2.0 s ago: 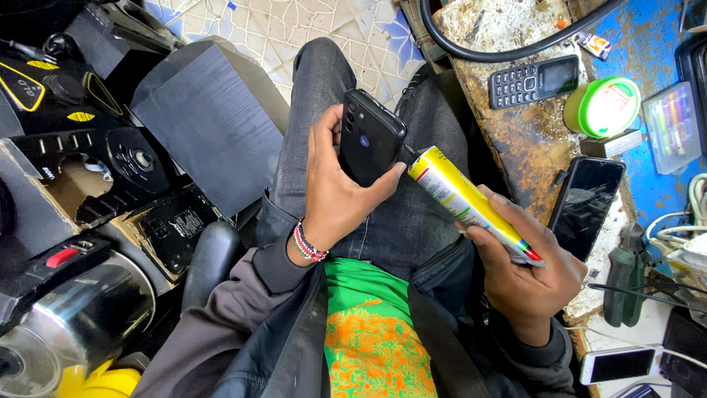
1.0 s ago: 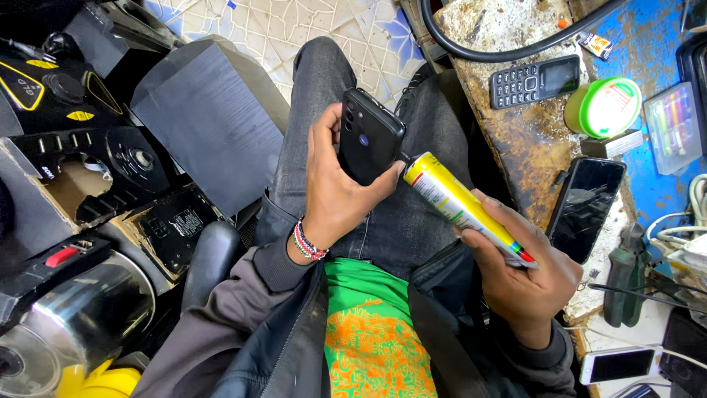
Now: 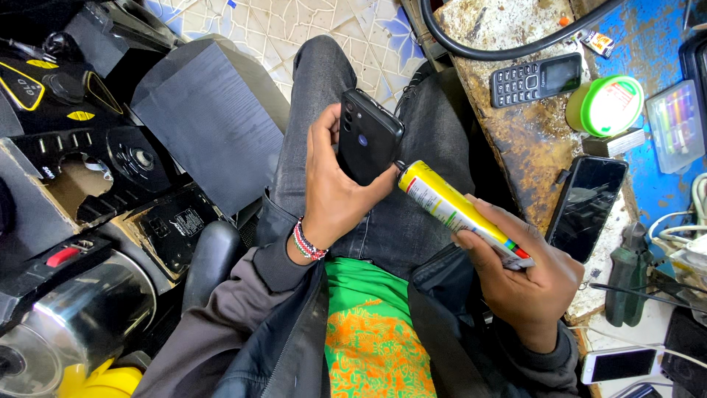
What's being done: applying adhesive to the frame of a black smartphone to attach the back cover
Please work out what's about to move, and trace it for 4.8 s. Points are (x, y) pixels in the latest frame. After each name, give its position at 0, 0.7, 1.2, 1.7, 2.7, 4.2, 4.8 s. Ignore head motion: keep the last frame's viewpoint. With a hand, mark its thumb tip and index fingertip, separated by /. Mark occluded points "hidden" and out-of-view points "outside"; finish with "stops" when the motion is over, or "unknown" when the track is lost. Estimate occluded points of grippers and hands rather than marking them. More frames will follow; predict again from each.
black smartphone: (369, 138) (369, 139) (374, 159) (378, 162) (385, 164) (381, 165) (379, 164)
yellow adhesive tube: (461, 212) (467, 210) (501, 181) (472, 182) (449, 180) (443, 194) (447, 187)
left hand: (391, 167)/(343, 108) (394, 166)/(343, 108) (397, 170)/(361, 124) (404, 169)/(370, 125) (409, 177)/(374, 131) (403, 164)/(373, 131) (398, 158)/(370, 127)
right hand: (462, 228)/(479, 205) (466, 225)/(486, 203) (539, 200)/(509, 175) (509, 210)/(474, 179) (408, 194)/(429, 175) (400, 195)/(420, 184) (402, 190)/(422, 181)

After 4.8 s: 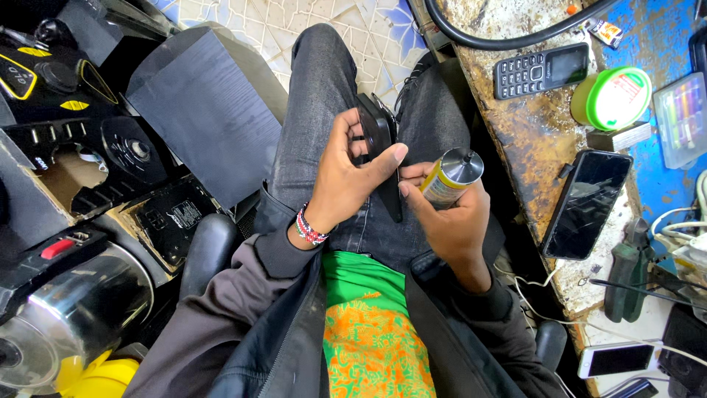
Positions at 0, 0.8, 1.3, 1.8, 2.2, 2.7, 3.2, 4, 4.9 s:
black smartphone: (380, 155) (377, 152) (335, 118) (322, 111) (327, 112) stops
yellow adhesive tube: (450, 179) (460, 179) (495, 188) (412, 183) (412, 184) (414, 183) (415, 183) (416, 185) (424, 191)
left hand: (400, 149)/(371, 117) (397, 148)/(370, 116) (340, 112)/(313, 86) (333, 112)/(295, 82) (340, 111)/(305, 86) stops
right hand: (404, 182)/(424, 172) (408, 181)/(430, 173) (478, 214)/(514, 182) (420, 215)/(440, 188) (421, 213)/(437, 188) (424, 211)/(438, 187) (424, 211)/(438, 188) (423, 211)/(440, 190) (429, 216)/(447, 193)

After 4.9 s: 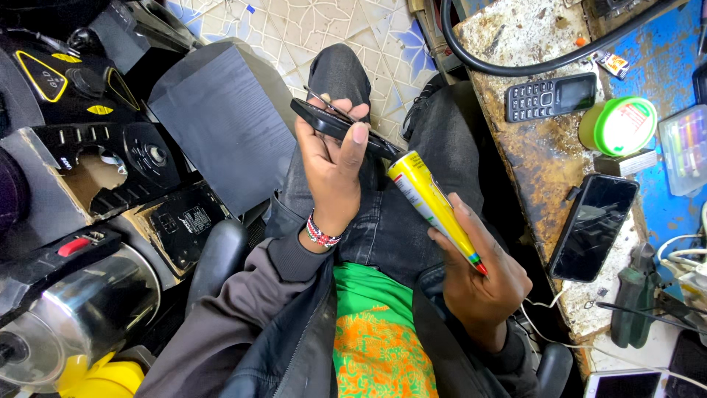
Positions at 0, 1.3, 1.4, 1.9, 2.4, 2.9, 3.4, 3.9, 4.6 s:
yellow adhesive tube: (434, 208) (439, 211) (441, 212) (437, 212) (448, 217) (443, 217) (450, 220) (448, 220) (464, 229)
left hand: (358, 129)/(326, 103) (353, 128)/(320, 100) (352, 128)/(320, 101) (355, 130)/(322, 101) (349, 127)/(317, 99) (352, 129)/(319, 99) (348, 130)/(316, 99) (349, 134)/(316, 98) (341, 139)/(319, 97)
right hand: (438, 231)/(457, 210) (439, 234)/(461, 213) (440, 236)/(462, 215) (438, 237)/(460, 214) (448, 240)/(468, 219) (441, 242)/(465, 219) (451, 243)/(471, 222) (452, 244)/(469, 222) (471, 244)/(482, 221)

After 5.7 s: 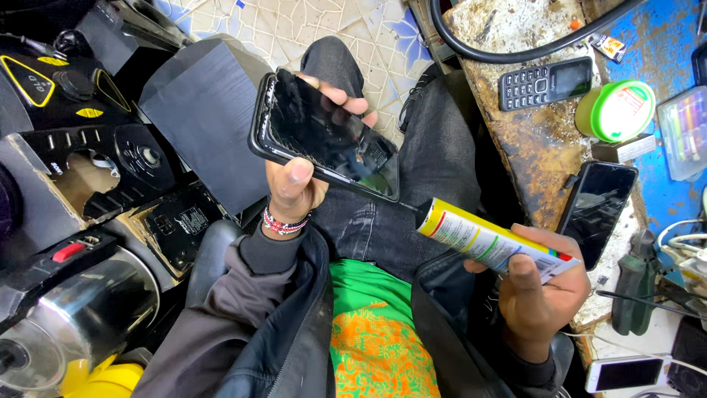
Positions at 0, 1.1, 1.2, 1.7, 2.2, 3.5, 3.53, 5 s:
yellow adhesive tube: (494, 242) (482, 234) (479, 233) (471, 230) (468, 232) (460, 239) (463, 239) (480, 243)
left hand: (305, 164)/(312, 85) (306, 141)/(305, 80) (309, 142)/(306, 81) (311, 143)/(304, 81) (311, 140)/(304, 82) (310, 137)/(305, 86) (310, 137)/(304, 85) (291, 151)/(295, 83)
right hand: (521, 261)/(522, 236) (502, 252)/(508, 227) (499, 252)/(507, 227) (487, 254)/(501, 230) (480, 254)/(499, 233) (474, 269)/(493, 248) (476, 268)/(494, 248) (499, 265)/(514, 246)

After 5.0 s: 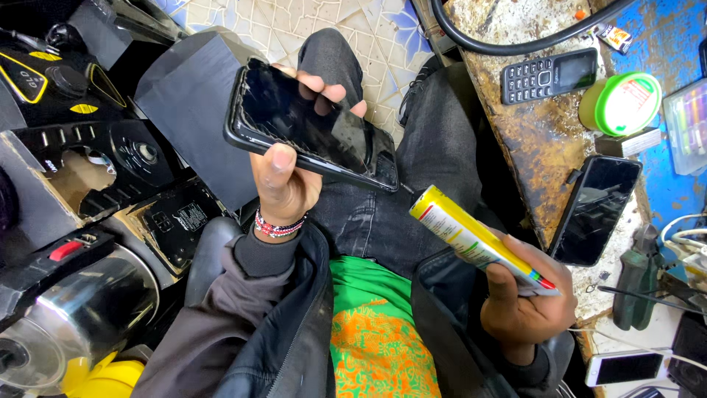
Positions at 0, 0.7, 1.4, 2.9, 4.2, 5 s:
black smartphone: (310, 125) (322, 139) (394, 202) (413, 186) (410, 203) (411, 204)
yellow adhesive tube: (481, 241) (589, 230) (606, 233) (469, 184) (467, 207) (468, 208)
small black tube cap: (572, 176) (572, 176) (572, 176) (586, 174) (521, 184) (520, 185)
left hand: (287, 149)/(290, 79) (275, 147)/(320, 81) (342, 156)/(447, 141) (403, 142)/(456, 167) (403, 171)/(449, 192) (404, 173)/(450, 195)
right hand: (500, 264)/(515, 245) (614, 243)/(577, 230) (612, 246)/(582, 247) (564, 185)/(577, 176) (526, 183)/(513, 173) (529, 186)/(515, 176)

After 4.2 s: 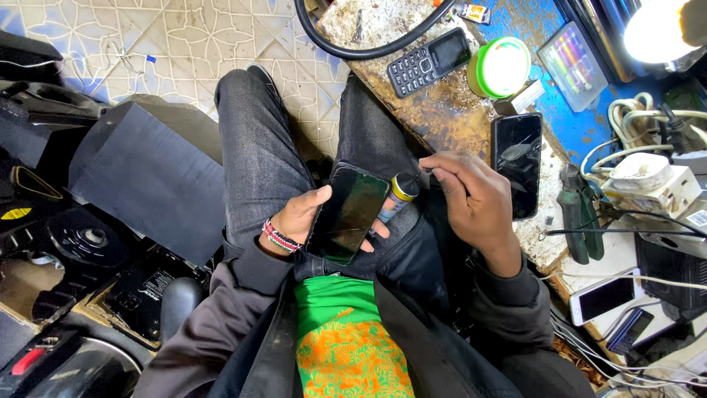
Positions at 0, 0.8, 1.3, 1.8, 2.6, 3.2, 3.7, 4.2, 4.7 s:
black smartphone: (347, 214) (348, 215) (351, 217) (353, 219) (324, 195) (338, 188) (339, 205) (347, 188) (346, 205)
yellow adhesive tube: (394, 203) (396, 204) (397, 205) (402, 208) (434, 173) (462, 128) stops
small black tube cap: (425, 171) (425, 172) (425, 173) (419, 190) (493, 177) hidden hidden hidden hidden
left hand: (330, 188)/(381, 194) (332, 189)/(382, 196) (334, 191)/(384, 196) (340, 197)/(388, 201) (298, 170)/(363, 152) (296, 152)/(376, 146) (283, 157)/(379, 163) (335, 176)/(366, 163) (337, 186)/(347, 144)
right hand: (437, 167)/(424, 161) (440, 169)/(427, 163) (441, 171)/(424, 167) (414, 185)/(425, 185) (501, 168)/(490, 187) (481, 187)/(462, 187) (407, 171)/(387, 165) (362, 219)/(348, 225) (365, 240)/(356, 238)

